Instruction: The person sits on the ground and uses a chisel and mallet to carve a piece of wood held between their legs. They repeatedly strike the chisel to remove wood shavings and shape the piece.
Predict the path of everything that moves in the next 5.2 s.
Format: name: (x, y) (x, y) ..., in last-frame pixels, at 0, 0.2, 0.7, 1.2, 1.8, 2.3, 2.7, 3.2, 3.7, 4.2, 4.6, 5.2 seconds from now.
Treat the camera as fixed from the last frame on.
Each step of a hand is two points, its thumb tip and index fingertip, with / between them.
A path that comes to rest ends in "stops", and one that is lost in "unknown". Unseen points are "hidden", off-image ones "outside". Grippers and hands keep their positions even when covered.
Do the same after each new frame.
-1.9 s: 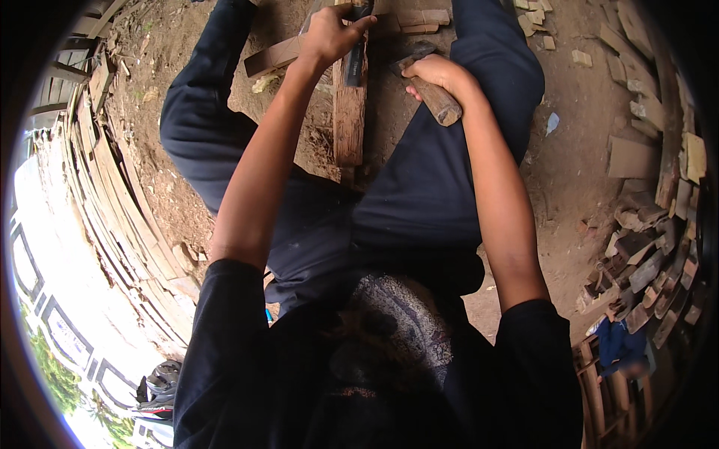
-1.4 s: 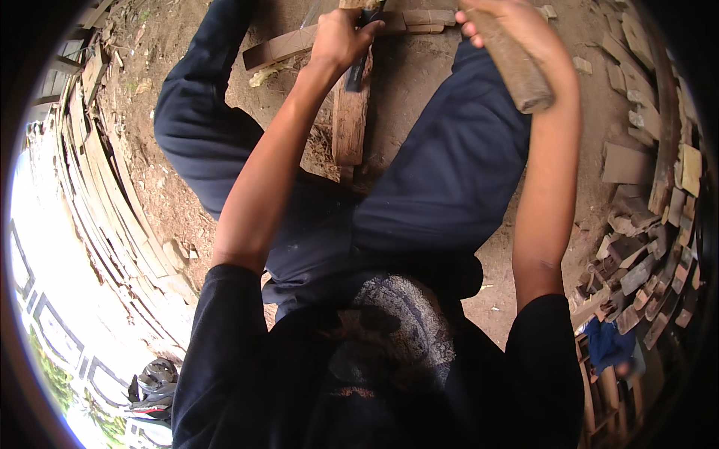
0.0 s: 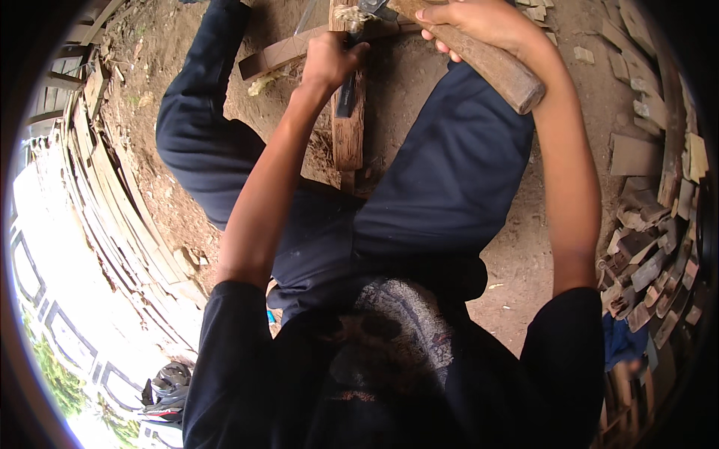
black-handled chisel with frayed end: (351, 67) (348, 59) (359, 66) (350, 72) (348, 63) (354, 52) (353, 54) (358, 57) (354, 68) stops
wooden-handled hammer: (461, 43) (447, 54) (428, 79) (421, 78) (425, 77) (426, 78) (425, 71) (431, 79) (477, 78) (460, 72) (463, 79) (467, 64)
left hand: (364, 44)/(350, 41) (360, 28)/(347, 29) (374, 44)/(359, 45) (367, 51)/(352, 52) (362, 42)/(350, 40) (364, 30)/(357, 34) (365, 31)/(354, 30) (373, 33)/(359, 31) (366, 45)/(355, 42) (367, 48)/(356, 47) stops
right hand: (417, 15)/(408, 14) (418, 30)/(415, 28) (402, 68)/(406, 72) (399, 70)/(400, 67) (401, 65)/(405, 67) (401, 65)/(405, 66) (400, 60)/(403, 61) (403, 60)/(407, 64) (425, 32)/(426, 28) (399, 29)/(407, 29) (406, 31)/(413, 37) (398, 24)/(406, 29)

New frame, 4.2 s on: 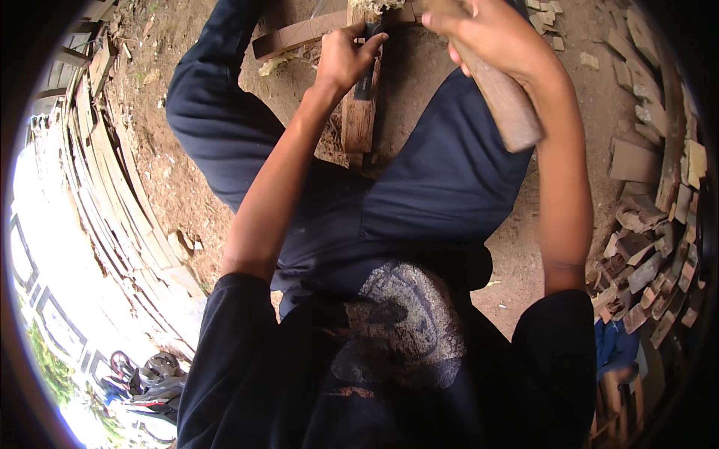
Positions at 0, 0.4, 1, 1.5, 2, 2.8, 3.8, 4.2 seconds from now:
black-handled chisel with frayed end: (370, 56) (368, 60) (370, 59) (369, 60) (368, 60) (366, 63) (355, 62) (354, 61)
wooden-handled hammer: (481, 62) (484, 68) (488, 54) (493, 45) (480, 43) (471, 42) (491, 61) (458, 53)
left hand: (384, 37)/(373, 36) (387, 41)/(375, 39) (384, 40)/(373, 40) (384, 39)/(373, 40) (385, 40)/(374, 41) (386, 42)/(374, 42) (368, 42)/(359, 40) (369, 42)/(361, 39)
right hand: (426, 15)/(432, 18) (433, 18)/(438, 24) (425, 11)/(431, 17) outside/(432, 3) outside outside/(422, 2) (440, 11)/(437, 20) outside/(396, 4)

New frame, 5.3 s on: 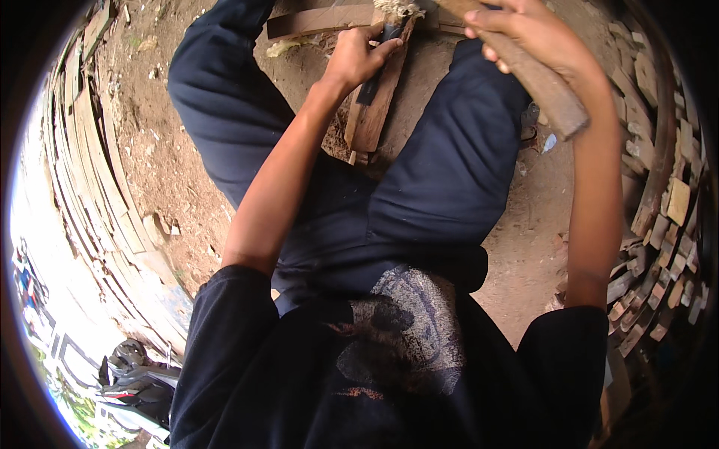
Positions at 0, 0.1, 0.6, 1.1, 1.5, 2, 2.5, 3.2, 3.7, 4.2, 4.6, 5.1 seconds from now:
black-handled chisel with frayed end: (382, 54) (387, 54) (387, 55) (387, 57) (386, 56) (387, 60) (381, 67) (384, 65) (381, 69) (374, 89) (368, 90) (350, 49)
wooden-handled hammer: (515, 54) (529, 48) (533, 37) (532, 41) (518, 43) (505, 46) (491, 56) (500, 57) (507, 43) (455, 79) (445, 99) (436, 98)
left hand: (395, 43)/(385, 35) (402, 43)/(391, 34) (403, 42)/(391, 35) (404, 43)/(390, 39) (399, 45)/(381, 46) (402, 50)/(382, 48) (394, 58)/(376, 53) (396, 61)/(377, 58) (394, 63)/(377, 61) (386, 87)/(368, 83) (385, 84)/(359, 69) (365, 35)/(344, 31)
right hand: (469, 13)/outside outside outside outside (473, 9)/outside (455, 9)/outside (442, 23)/(433, 14) (455, 11)/outside (461, 15)/(447, 2) (432, 64)/(430, 50) (439, 79)/(425, 64) (431, 74)/(424, 58)

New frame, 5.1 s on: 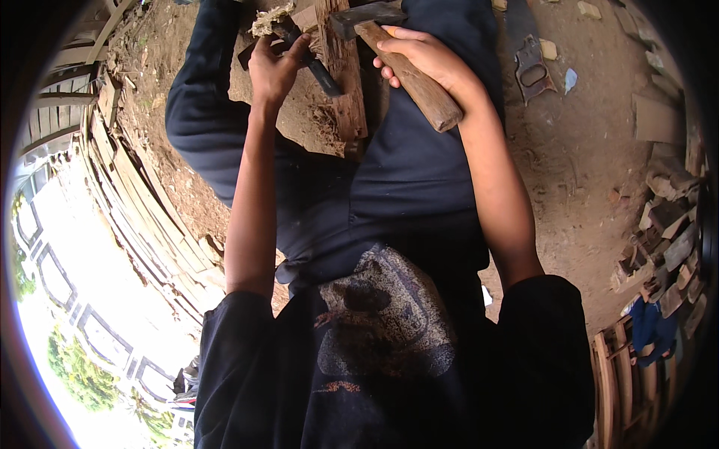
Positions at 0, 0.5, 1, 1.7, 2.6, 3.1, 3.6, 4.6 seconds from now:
black-handled chisel with frayed end: (303, 54) (292, 41) (281, 23) outside (322, 1) (329, 1) stops
wooden-handled hammer: (400, 65) (401, 64) (403, 64) (404, 68) outside hidden hidden hidden
left hand: (307, 37)/(294, 41) (293, 21)/(284, 22) outside/(260, 1) outside outside outside outside outside
right hand: (376, 45)/(375, 32) (376, 44)/(370, 36) (378, 43)/(373, 38) (376, 50)/(373, 52) outside unknown

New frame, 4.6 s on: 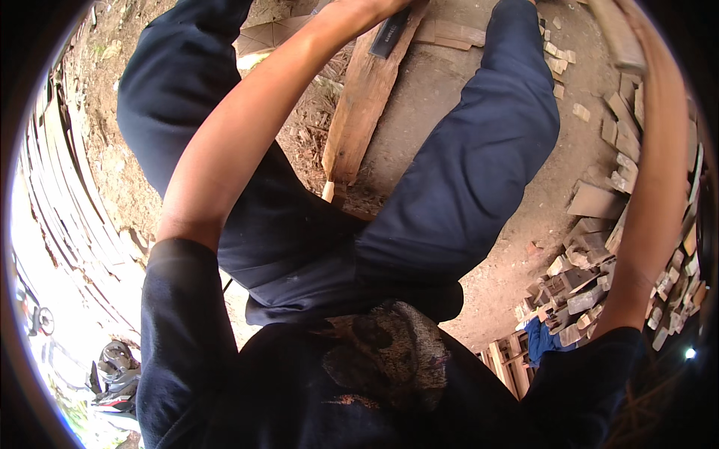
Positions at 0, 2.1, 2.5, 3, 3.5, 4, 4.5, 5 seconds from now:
black-handled chisel with frayed end: (392, 27) (387, 55) (381, 30) (385, 30) (389, 36) (388, 43) (395, 39) outside
wooden-handled hammer: hidden (565, 68) (464, 121) (436, 110) (432, 103) (433, 101) (518, 97) (582, 41)
left hand: outside (422, 15)/(403, 8) outside outside outside (435, 1)/outside outside outside

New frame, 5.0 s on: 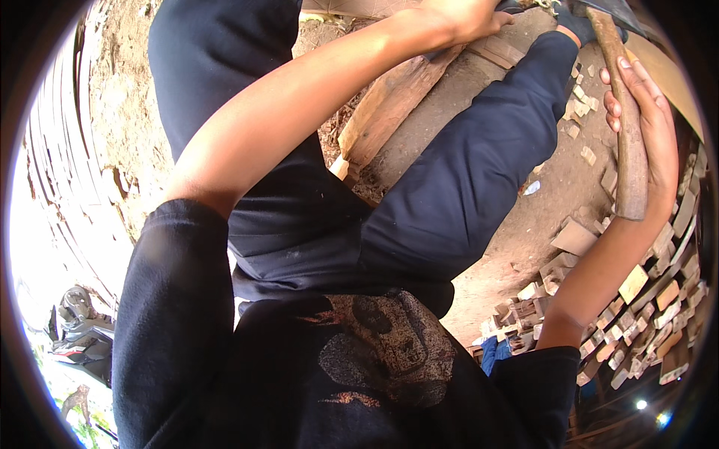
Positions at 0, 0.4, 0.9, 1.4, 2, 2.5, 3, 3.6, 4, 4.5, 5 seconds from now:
black-handled chisel with frayed end: (500, 11) (498, 11) (455, 41) (443, 47) (490, 11) (492, 11) (491, 16) (487, 17) (487, 15) (435, 52) (471, 17)
wooden-handled hammer: (625, 101) (635, 101) (641, 85) (632, 77) (615, 83) (619, 96) (619, 97) (648, 107) (623, 104) (629, 95) (627, 94)
left hand: (502, 16)/outside (501, 16)/outside (498, 14)/outside (493, 12)/outside (496, 13)/outside (493, 18)/(488, 1) (491, 23)/(484, 6) (492, 22)/(483, 6) (490, 22)/(484, 5) (483, 22)/(477, 5) (481, 21)/(472, 2)
right hand: (614, 58)/(599, 53) (624, 54)/(610, 49) (625, 44)/(615, 40) (619, 33)/(607, 28) (598, 38)/(588, 23) (603, 50)/(593, 33) (603, 48)/(592, 29) (635, 57)/(626, 38) (611, 58)/(602, 38) (611, 33)/(585, 4) (602, 35)/(578, 9)

